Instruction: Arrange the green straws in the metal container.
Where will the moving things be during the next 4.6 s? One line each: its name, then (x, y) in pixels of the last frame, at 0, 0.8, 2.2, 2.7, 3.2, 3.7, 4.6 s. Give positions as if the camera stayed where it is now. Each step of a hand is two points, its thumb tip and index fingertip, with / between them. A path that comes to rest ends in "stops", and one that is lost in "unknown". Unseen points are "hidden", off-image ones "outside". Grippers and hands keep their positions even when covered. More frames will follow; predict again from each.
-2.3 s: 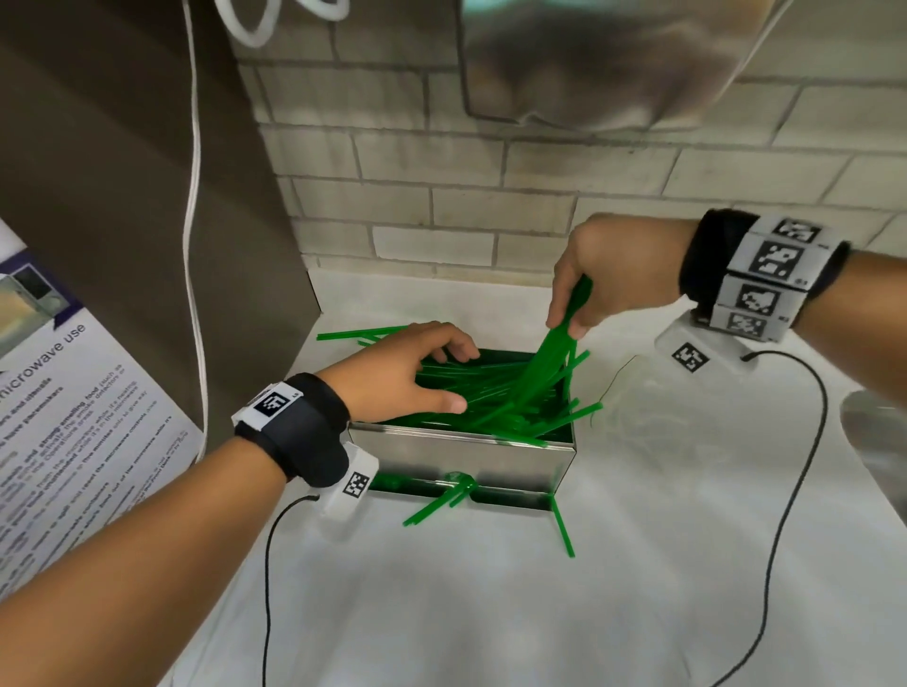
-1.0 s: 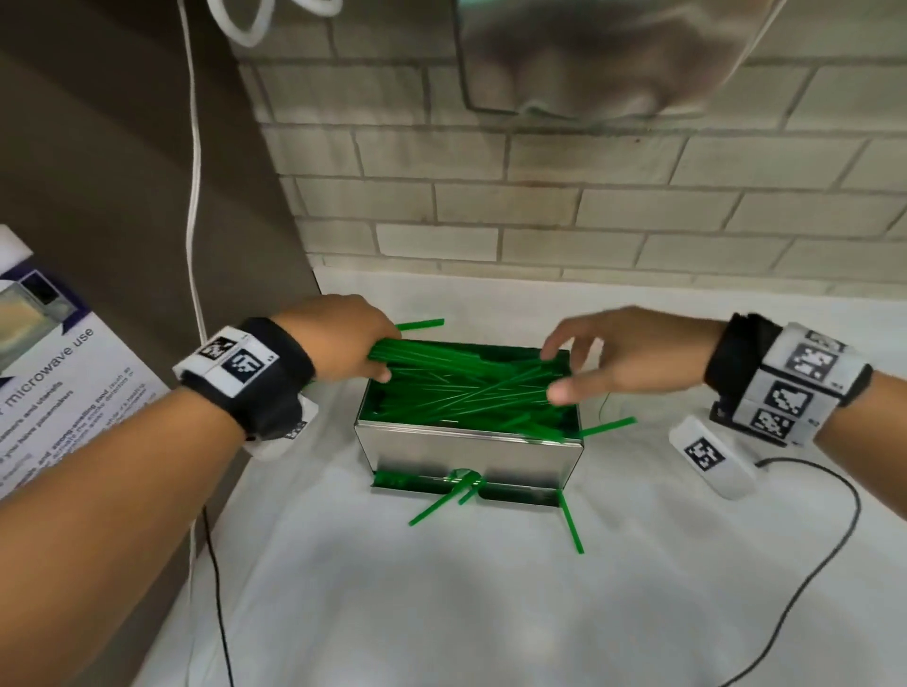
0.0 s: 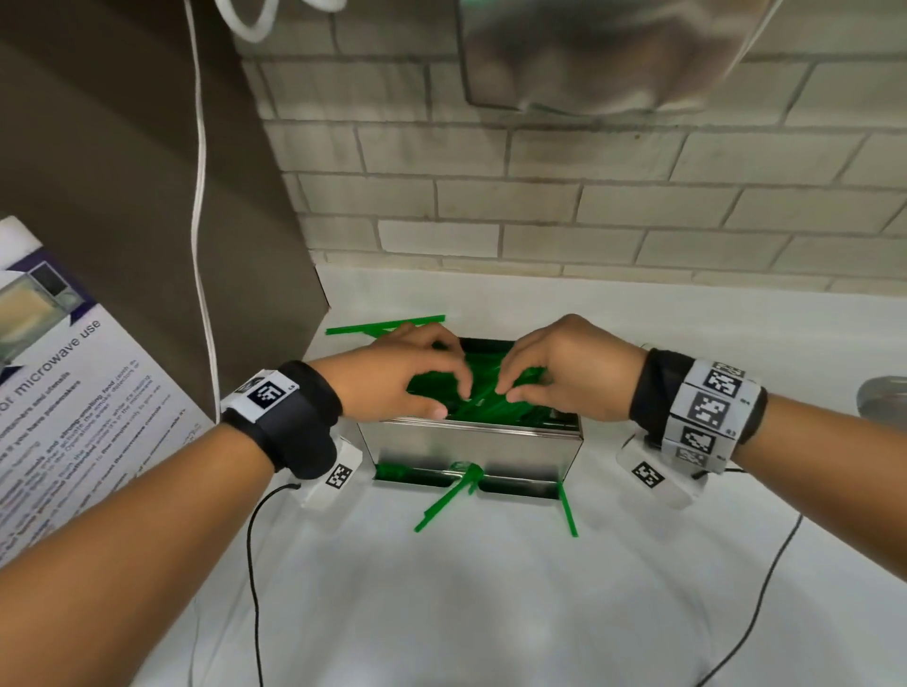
bunch of green straws: (499, 388) (517, 334) (470, 317) (427, 285) (381, 249) (383, 297) (395, 306)
left hand: (448, 415)/(466, 397) (553, 379)/(547, 339) (502, 380)/(487, 344) (474, 273)/(449, 309) (420, 204)/(406, 245) (462, 285)/(425, 294) (446, 261)/(416, 320)
right hand: (507, 398)/(496, 394) (489, 334)/(485, 323) (555, 337)/(556, 324) (516, 350)/(508, 322) (507, 415)/(476, 392) (470, 388)/(467, 372) (498, 444)/(498, 425)

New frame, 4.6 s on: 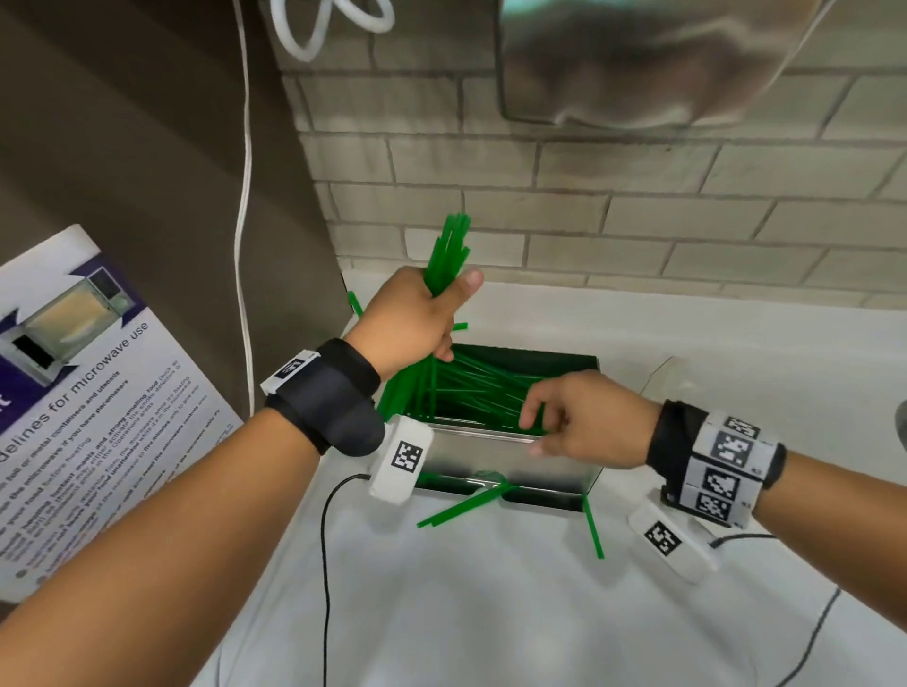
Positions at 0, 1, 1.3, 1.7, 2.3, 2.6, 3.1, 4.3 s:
bunch of green straws: (428, 314) (313, 250) (462, 346) (472, 347) (448, 278) (451, 305) (444, 300) (392, 285)
green straw: hidden hidden hidden hidden (554, 384) (540, 384) (535, 381) hidden
left hand: (479, 271)/(448, 328) (386, 201)/(381, 235) (475, 378)/(452, 371) (488, 388)/(465, 367) (502, 248)/(483, 294) (516, 288)/(478, 329) (514, 301)/(466, 316) (410, 251)/(376, 220)
right hand: (525, 453)/(526, 435) (510, 408)/(505, 399) (506, 369)/(505, 353) (602, 278)/(621, 292) (572, 359)/(580, 348) (556, 390)/(560, 378) (540, 347)/(547, 335) (416, 352)/(403, 337)

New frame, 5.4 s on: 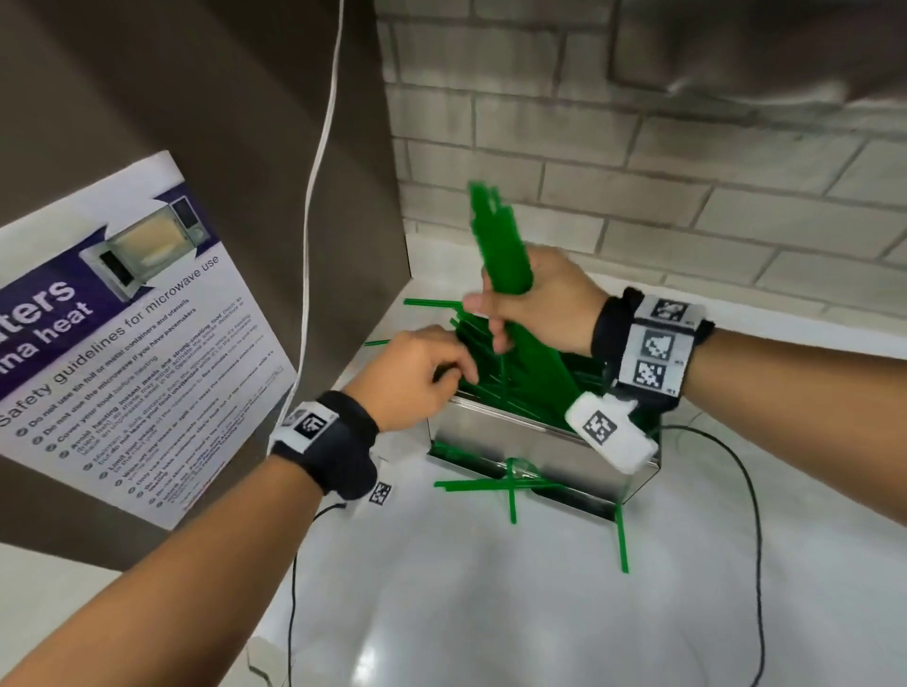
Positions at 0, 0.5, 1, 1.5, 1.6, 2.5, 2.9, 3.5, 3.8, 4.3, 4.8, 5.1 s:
bunch of green straws: (522, 312) (504, 381) hidden hidden hidden hidden hidden hidden hidden hidden hidden hidden
green straw: (512, 496) (512, 496) (512, 496) (512, 496) (512, 496) (464, 356) (472, 289) hidden hidden hidden hidden hidden
left hand: (455, 373)/(476, 373) (459, 361)/(479, 348) (491, 383)/(486, 383) (487, 378)/(504, 380) (464, 378)/(482, 377) (442, 376)/(452, 374) (435, 352)/(438, 359) (469, 325)/(470, 328) (491, 403)/(509, 379) (493, 401)/(493, 382) (508, 398)/(470, 404) (499, 390)/(470, 402)
right hand: (465, 298)/(488, 295) (536, 418)/(536, 394) (538, 371)/(590, 361) (556, 408)/(564, 402) (549, 399)/(543, 383) (461, 347)/(464, 342) (475, 226)/(462, 217) (524, 397)/(549, 384) (582, 423)/(599, 427) (561, 418)/(586, 419) (562, 400)/(556, 398) (513, 370)/(495, 366)

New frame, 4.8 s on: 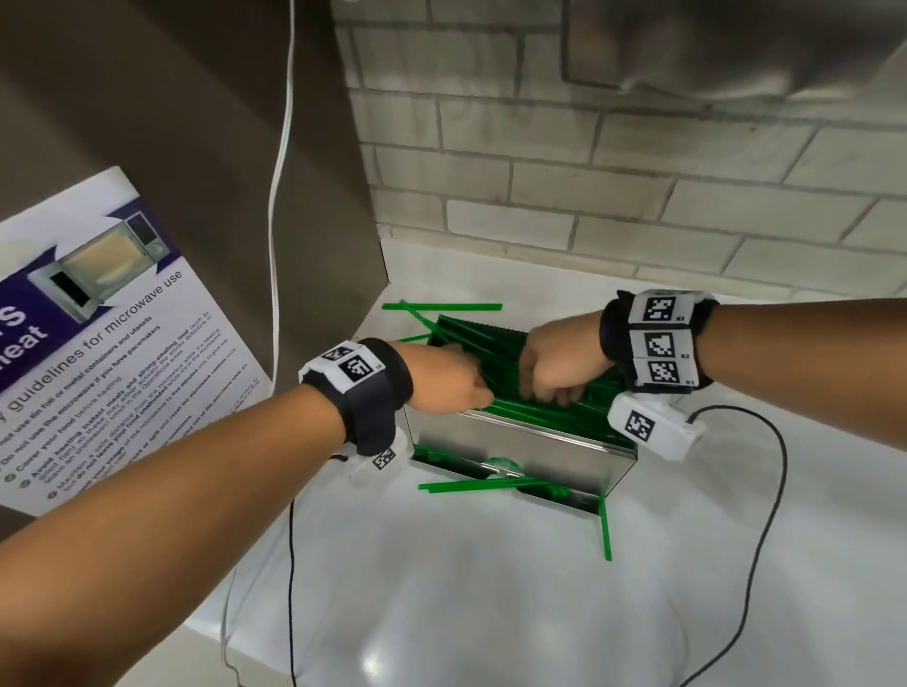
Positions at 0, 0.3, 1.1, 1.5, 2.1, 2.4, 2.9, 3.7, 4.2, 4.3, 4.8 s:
green straw: (605, 530) (605, 530) (605, 530) (605, 530) (605, 530) (605, 530) (605, 530) (605, 530) (603, 523) (601, 503) (529, 315)
thick bundle of green straws: hidden hidden hidden (511, 408) (497, 391) (508, 373) (502, 390) hidden hidden hidden hidden
left hand: (486, 398)/(449, 406) (477, 391)/(448, 404) (497, 387)/(459, 396) (502, 423)/(476, 397) (459, 424)/(488, 375) (485, 349)/(481, 323) (457, 345)/(456, 354) (477, 392)/(495, 383) (479, 394)/(504, 359) (493, 392)/(508, 362) (493, 387)/(470, 384)
right hand: (539, 397)/(534, 396) (490, 369)/(472, 366) (534, 382)/(529, 388) (547, 400)/(531, 400) (489, 430)/(498, 416) (505, 422)/(518, 415) (532, 423)/(516, 378) (559, 397)/(574, 399) (585, 391)/(585, 389) (571, 368)/(567, 365) (558, 285)/(556, 294)

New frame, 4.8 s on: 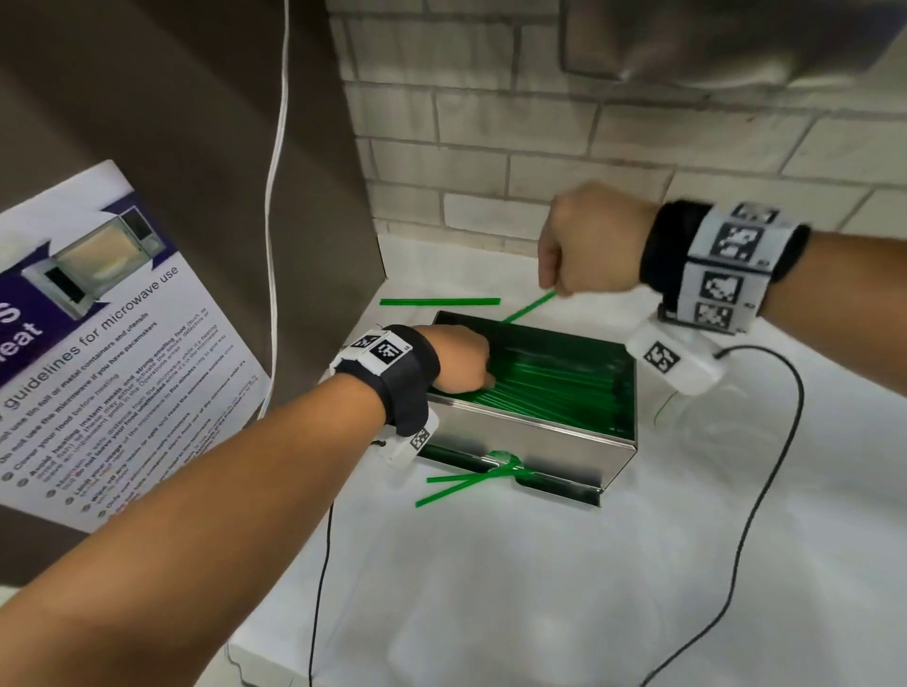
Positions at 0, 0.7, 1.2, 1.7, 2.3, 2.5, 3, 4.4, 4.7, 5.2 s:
green straw: hidden hidden hidden hidden hidden hidden hidden hidden (499, 388) (494, 326)
left hand: (493, 381)/(469, 379) (480, 391)/(469, 392) (485, 375)/(487, 374) (507, 364)/(495, 380) (443, 340)/(450, 341) (440, 368)/(449, 366) (447, 389)/(473, 384) (457, 390)/(462, 405) (487, 376)/(495, 388) (477, 284)/(490, 286)
right hand: (557, 277)/(555, 286) (533, 409)/(541, 401) (535, 418)/(530, 401) (519, 435)/(505, 428) (513, 399)/(531, 382) (519, 411)/(539, 372) (513, 407)/(535, 392) (531, 419)/(503, 414) (526, 417)/(511, 415) (525, 409)/(498, 377)

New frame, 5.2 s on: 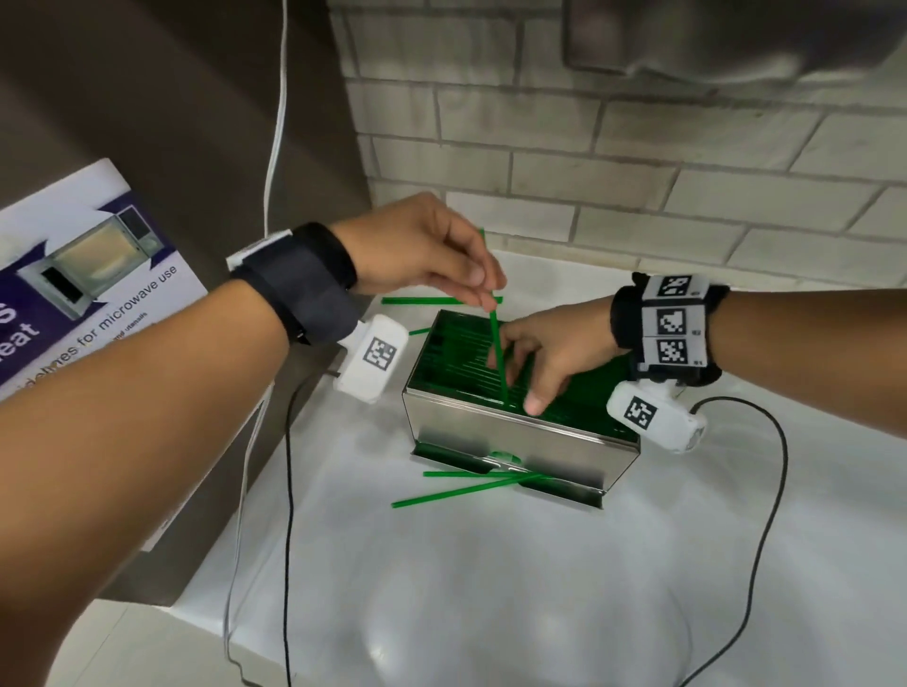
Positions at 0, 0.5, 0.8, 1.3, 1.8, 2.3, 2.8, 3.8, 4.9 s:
pair of green straws: (465, 487) (465, 487) (506, 478) (466, 487) (291, 406) (433, 300) hidden hidden hidden
left hand: (478, 283)/(491, 285) (464, 405)/(469, 419) (489, 494)/(482, 487) (493, 477)/(492, 480) (334, 413)/(331, 418) (488, 342)/(480, 340) (511, 369)/(518, 352) (486, 373)/(513, 365) (494, 400)/(489, 409)
right hand: (526, 410)/(499, 377) (507, 400)/(521, 398) (518, 399)/(507, 403) (507, 399)/(500, 402) (512, 412)/(517, 398) (524, 381)/(528, 371) (527, 409)/(540, 412) (536, 408)/(555, 394) (562, 414)/(551, 419)

